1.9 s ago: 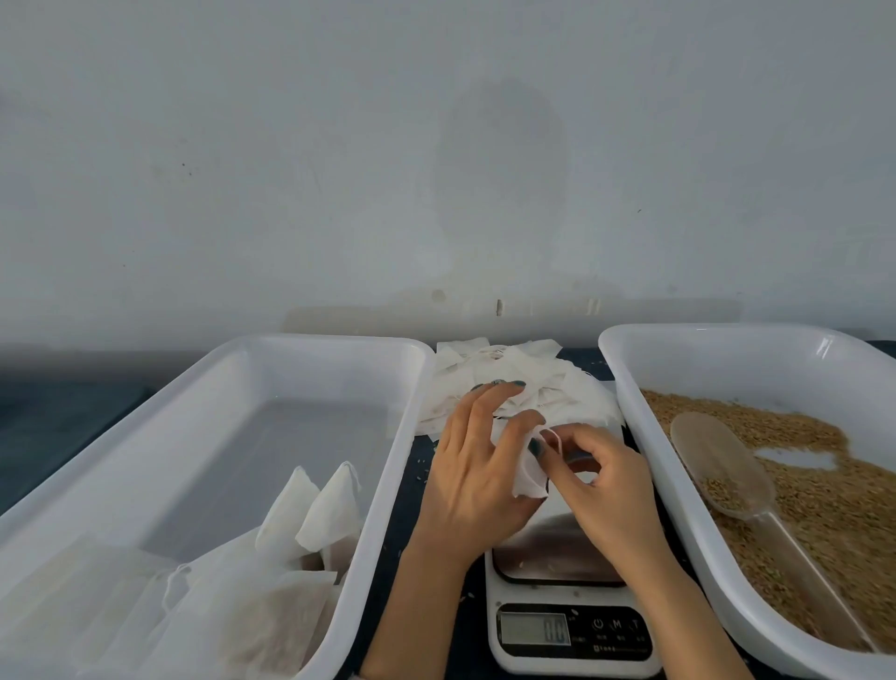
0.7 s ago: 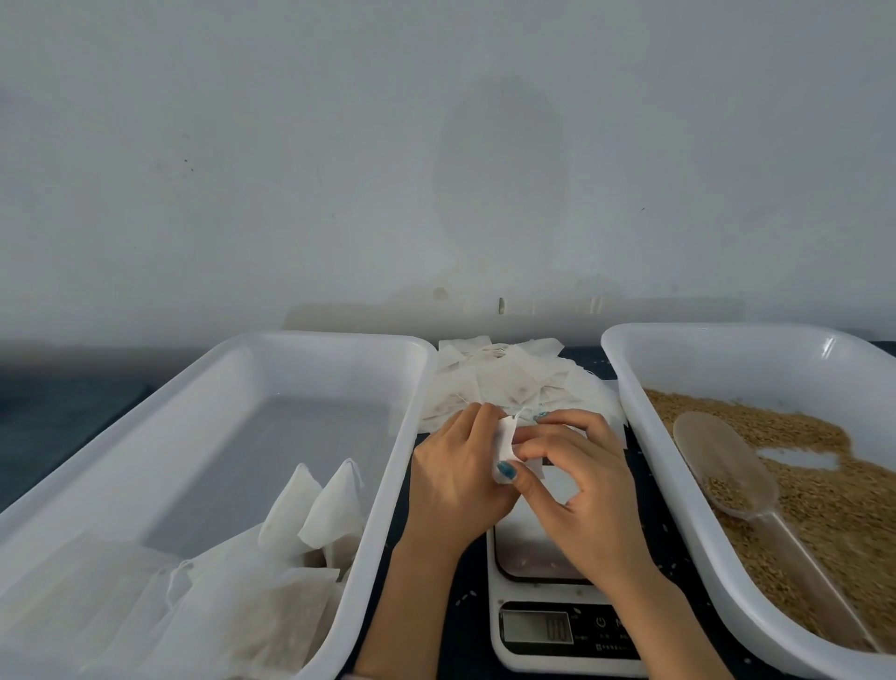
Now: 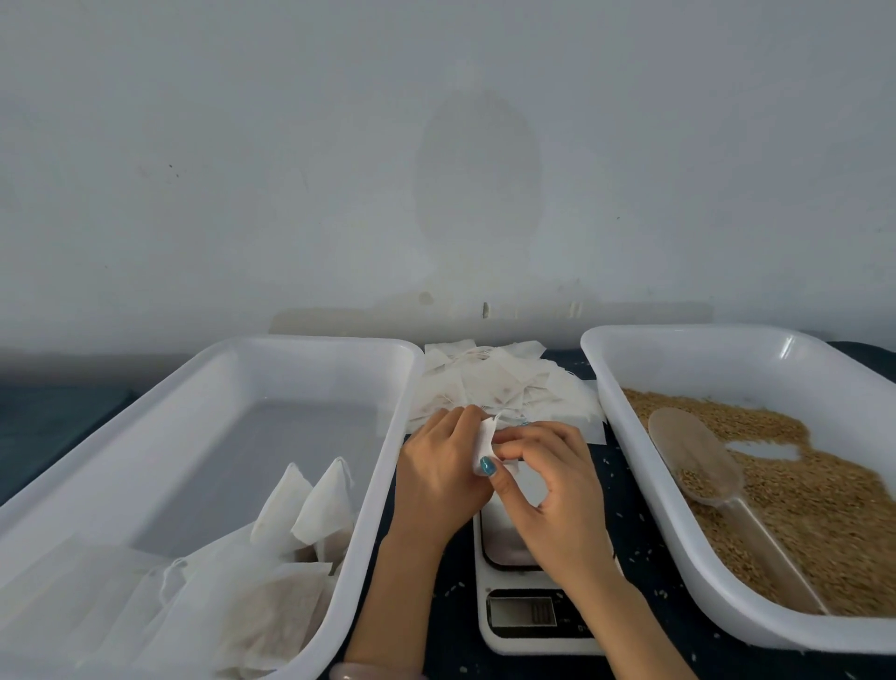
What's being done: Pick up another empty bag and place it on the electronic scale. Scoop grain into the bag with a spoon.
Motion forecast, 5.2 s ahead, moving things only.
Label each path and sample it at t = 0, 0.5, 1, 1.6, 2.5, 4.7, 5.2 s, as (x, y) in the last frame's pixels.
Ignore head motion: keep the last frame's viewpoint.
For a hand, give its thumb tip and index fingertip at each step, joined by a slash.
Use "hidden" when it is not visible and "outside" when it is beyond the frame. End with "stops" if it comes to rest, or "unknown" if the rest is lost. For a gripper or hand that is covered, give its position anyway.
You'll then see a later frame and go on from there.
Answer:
white drawstring filter bag: (487, 446) (465, 447) (446, 447) (442, 444) (487, 458) hidden (583, 504)
clear plastic scoop: (724, 492) (724, 492) (724, 492) (724, 492) (716, 478) hidden (778, 470)
white plastic tray of filled bags: (220, 505) (213, 500) (191, 497) (194, 490) stops
left hand: (483, 441)/(476, 444) (467, 441)/(453, 448) (454, 446)/(438, 440) (450, 459)/(435, 436) (490, 460)/(476, 448) unknown
right hand: (488, 459)/(489, 457) (474, 471)/(468, 458) (462, 472)/(453, 459) (458, 472)/(449, 454) (737, 525)/(755, 518) unknown

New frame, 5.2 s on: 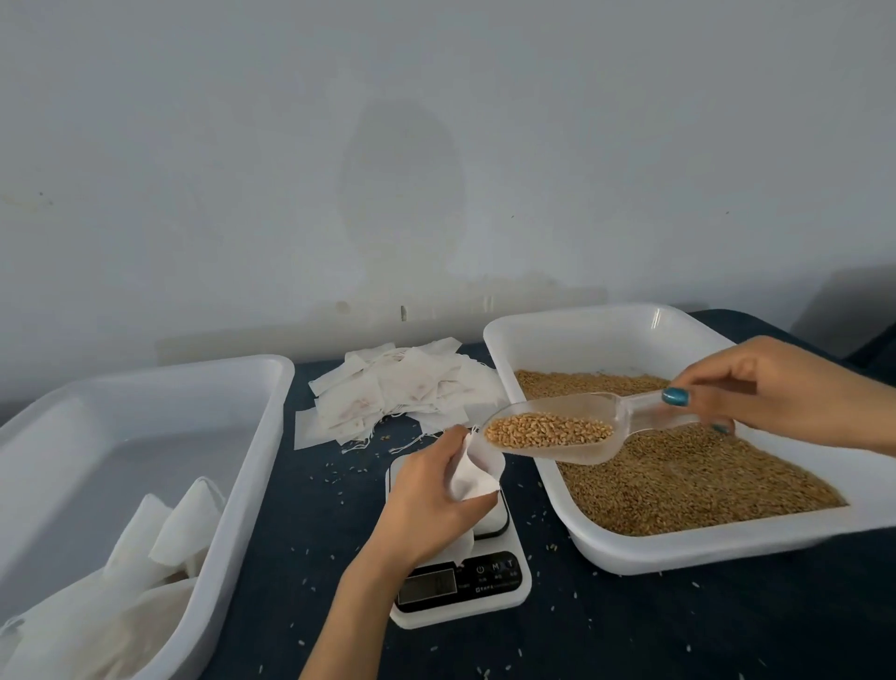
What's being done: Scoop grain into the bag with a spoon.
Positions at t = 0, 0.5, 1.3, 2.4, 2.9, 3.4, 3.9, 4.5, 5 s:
white drawstring filter bag: (473, 480) (475, 484) (468, 483) (433, 453) (427, 446) (443, 448) (443, 472) (445, 475) (442, 485)
clear plastic scoop: (605, 423) (585, 407) (576, 395) (625, 451) stops
left hand: (490, 486)/(474, 466) (504, 493)/(484, 466) (491, 492)/(480, 463) (461, 451)/(449, 435) (461, 442)/(420, 424) (424, 420)/(415, 430) (431, 461)/(429, 457) (427, 451)/(424, 445) (426, 465)/(424, 472)
right hand: (684, 402)/(654, 418) (639, 357)/(621, 376) (628, 345)/(611, 356) (638, 460)/(640, 447) (429, 425)/(437, 427) (447, 404)/(440, 402) (452, 439)/(441, 414) (455, 436)/(447, 414) (448, 448)/(439, 434)

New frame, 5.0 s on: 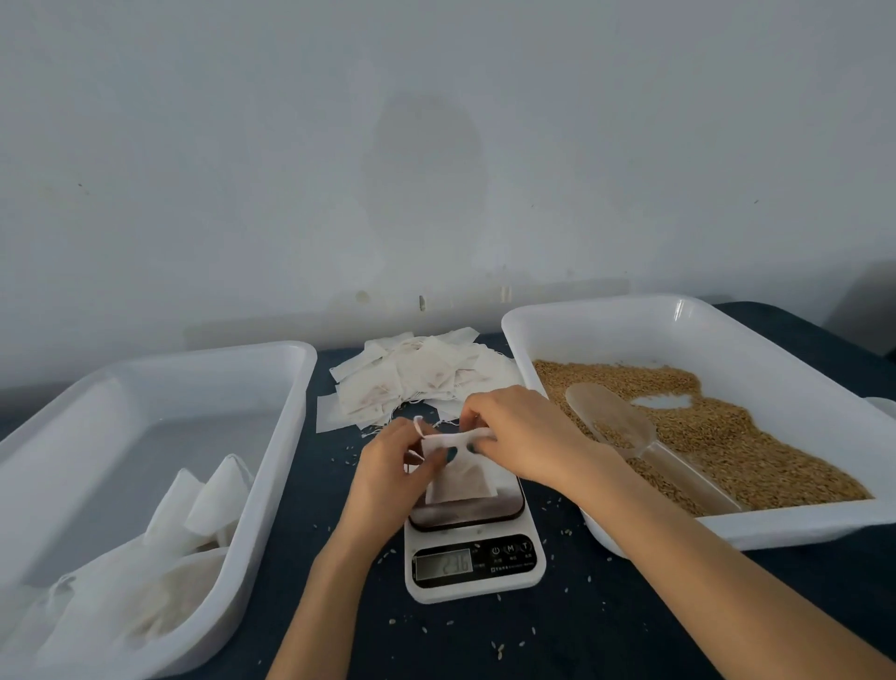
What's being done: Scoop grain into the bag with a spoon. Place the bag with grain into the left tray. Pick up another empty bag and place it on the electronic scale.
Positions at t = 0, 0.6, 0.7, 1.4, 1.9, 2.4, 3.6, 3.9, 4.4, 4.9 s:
white drawstring filter bag: (459, 468) (205, 455) (207, 492) (201, 504) stops
white drawstring filter bag: hidden hidden hidden (366, 388) (364, 391) (381, 396) (395, 442) (394, 439) (422, 435) (426, 452)
left hand: (443, 449)/(442, 455) (171, 451)/(162, 463) (172, 497)/(163, 506) (387, 419)/(392, 392) (393, 426)/(384, 394) (373, 427)/(371, 411) (347, 439)/(373, 434) (369, 429)/(371, 460) (427, 461)/(416, 410) (423, 480)/(446, 463)
right hand: (465, 433)/(456, 420) (339, 488)/(322, 475) (341, 518)/(320, 510) (418, 478)/(402, 456) (425, 478)/(405, 465) (442, 478)/(424, 467) (422, 440)/(419, 440) (403, 431)/(410, 436) (411, 436)/(407, 440) (403, 441)/(428, 454)

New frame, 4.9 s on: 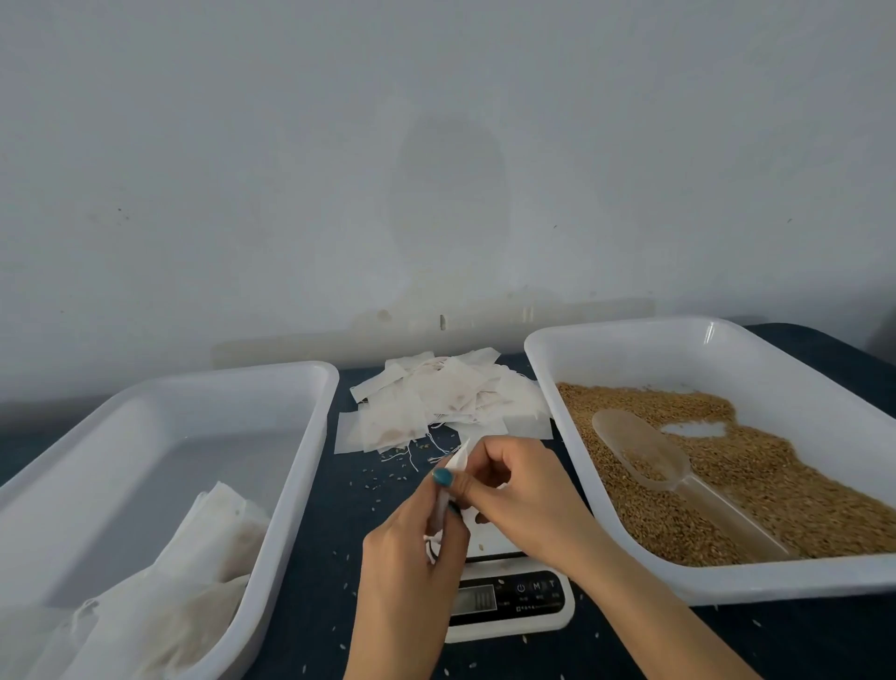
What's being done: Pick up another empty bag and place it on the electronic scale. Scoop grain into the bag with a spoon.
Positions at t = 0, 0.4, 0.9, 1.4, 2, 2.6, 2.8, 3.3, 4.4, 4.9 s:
white drawstring filter bag: (449, 484) (451, 488) (442, 484) (452, 534) (432, 514) (453, 456) (446, 470) (434, 470) (442, 463) (464, 460)
clear plastic scoop: (678, 475) (678, 475) (678, 475) (678, 475) (678, 475) (678, 475) (682, 484) (696, 421) (680, 437) (604, 412)
left hand: (446, 512)/(471, 495) (455, 520)/(458, 458) (428, 496)/(434, 443) (497, 586)/(469, 452) (457, 534)/(450, 507) (461, 469)/(447, 451) (457, 483)/(445, 467) (445, 484)/(437, 469) (454, 474)/(440, 460) (479, 477)/(473, 447)
right hand: (426, 472)/(451, 485) (427, 487)/(455, 497) (423, 492)/(460, 499) (458, 518)/(471, 529) (436, 515)/(438, 488) (582, 423)/(579, 416) (684, 500)/(730, 506) (722, 419)/(706, 409) (714, 446)/(732, 475) (659, 399)/(646, 423)

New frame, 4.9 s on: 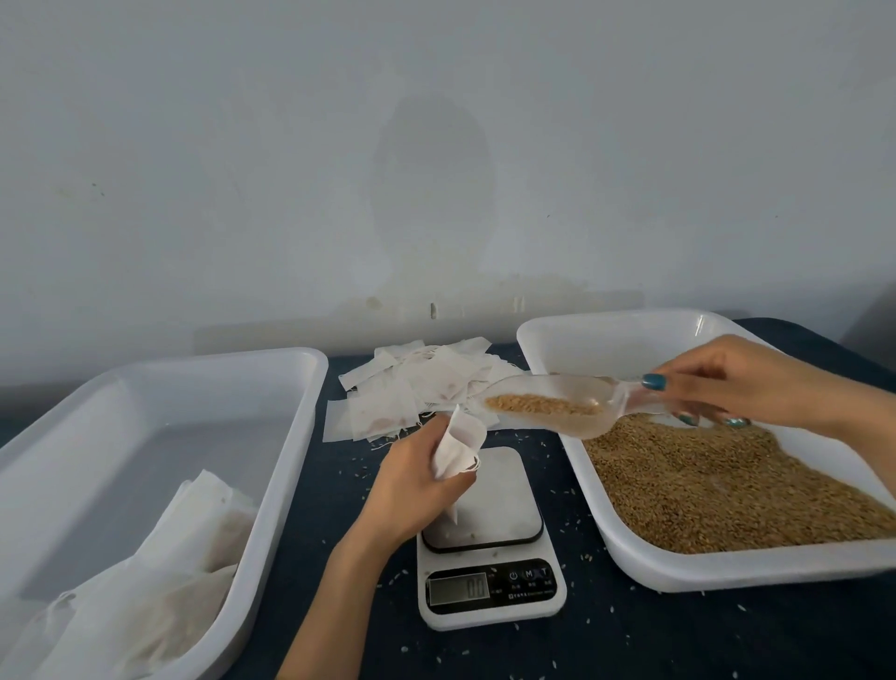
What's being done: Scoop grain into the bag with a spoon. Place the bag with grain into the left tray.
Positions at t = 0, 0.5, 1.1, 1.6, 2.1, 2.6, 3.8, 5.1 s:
white drawstring filter bag: (458, 449) (462, 460) (465, 459) (457, 460) (413, 429) (405, 445) (469, 464) (217, 494)
clear plastic scoop: (602, 401) (576, 402) (563, 383) (561, 385) (629, 400) (640, 454) (662, 464) (662, 464)
left hand: (472, 466)/(467, 436) (477, 476)/(466, 450) (479, 474)/(477, 443) (474, 469)/(472, 438) (444, 436)/(439, 429) (417, 403)/(442, 420) (454, 435)/(446, 414) (226, 508)/(238, 509)
right hand: (657, 389)/(642, 413) (611, 372)/(588, 387) (584, 339)/(570, 353) (592, 345)/(571, 362) (680, 421)/(657, 424) (608, 450)/(595, 405) (525, 448)/(513, 424) (433, 515)/(411, 496)

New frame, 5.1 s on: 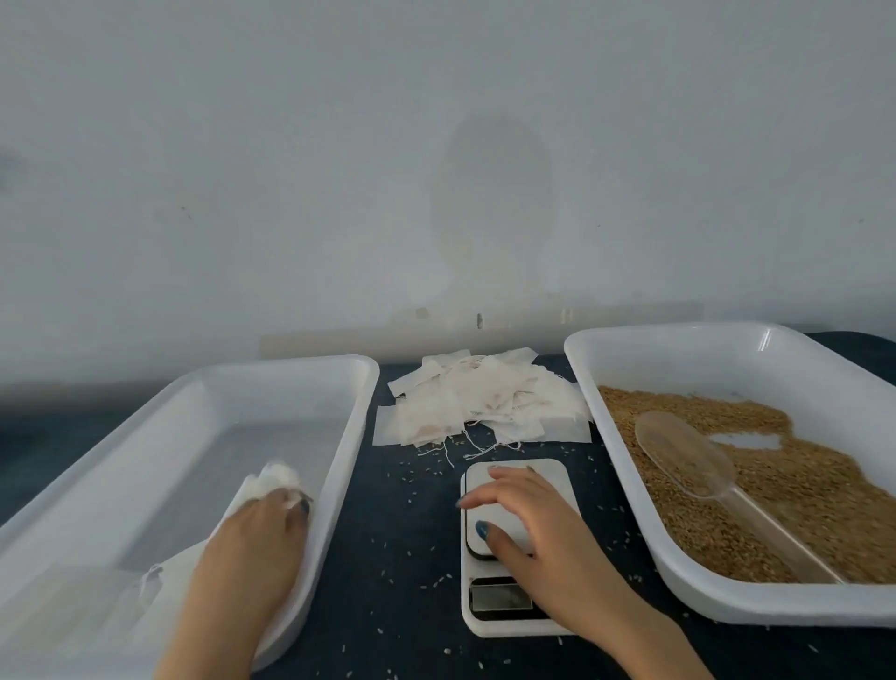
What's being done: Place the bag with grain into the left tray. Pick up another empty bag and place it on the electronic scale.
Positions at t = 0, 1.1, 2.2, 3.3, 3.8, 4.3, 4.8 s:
white drawstring filter bag: (280, 488) (319, 475) stops
white drawstring filter bag: (424, 418) (431, 415) (481, 413) (514, 451) (498, 450) (502, 457) (506, 452)
left hand: (288, 501)/(297, 503) (428, 421)/(429, 440) (460, 434)/(466, 425) (518, 471)/(503, 431) (498, 458)/(501, 425) (511, 463)/(513, 427) (513, 467)/(510, 422)
right hand: (477, 522)/(456, 502) (534, 487)/(515, 477) (499, 437)/(496, 430) (499, 436)/(529, 468) (503, 438)/(507, 435) (506, 444)/(511, 447) (512, 442)/(518, 458)

